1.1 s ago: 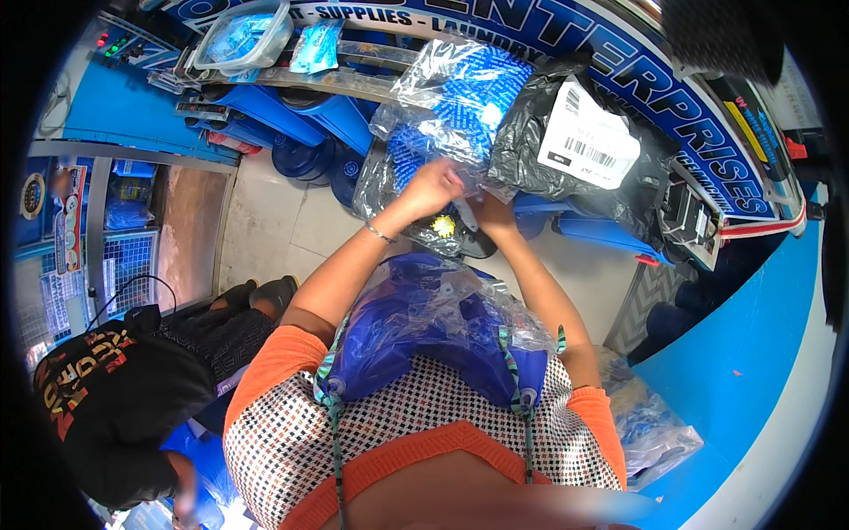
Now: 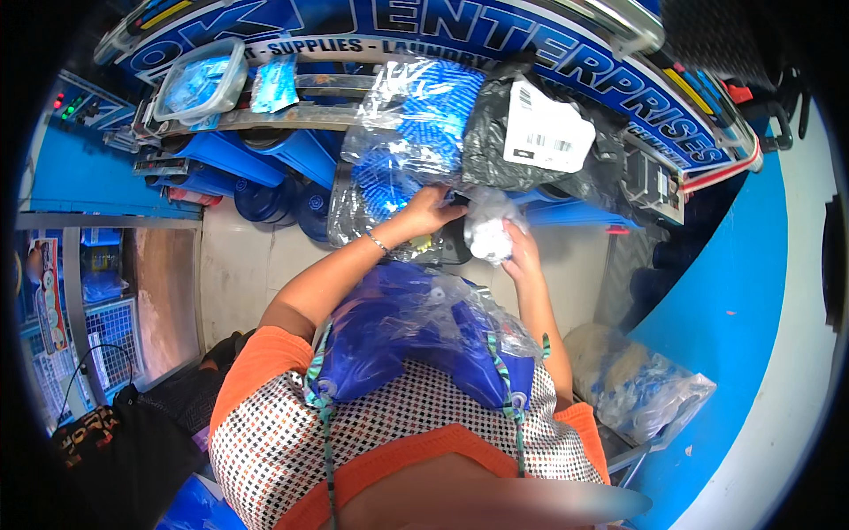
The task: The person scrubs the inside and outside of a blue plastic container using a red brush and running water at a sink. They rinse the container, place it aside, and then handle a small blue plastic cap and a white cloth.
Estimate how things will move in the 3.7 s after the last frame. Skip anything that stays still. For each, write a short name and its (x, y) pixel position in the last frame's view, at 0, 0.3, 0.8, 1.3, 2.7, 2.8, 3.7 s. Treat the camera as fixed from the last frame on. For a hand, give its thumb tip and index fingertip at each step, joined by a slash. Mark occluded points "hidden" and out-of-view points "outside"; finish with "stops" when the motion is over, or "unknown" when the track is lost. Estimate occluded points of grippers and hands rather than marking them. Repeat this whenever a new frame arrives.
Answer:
white cloth bundle in clear plastic wrap: (491, 236) (510, 241) (610, 299) (685, 286) (691, 68) (682, 52) outside
left hand: (461, 211)/(461, 188) (462, 243)/(473, 216) (582, 282)/(598, 266) (672, 303)/(702, 296) (687, 68)/(685, 62) (679, 53)/(676, 48) outside
right hand: (502, 220)/(494, 211) (524, 241)/(518, 227) (620, 302)/(619, 287) (687, 289)/(682, 282) (693, 65)/(693, 59) (686, 50)/(687, 44) outside

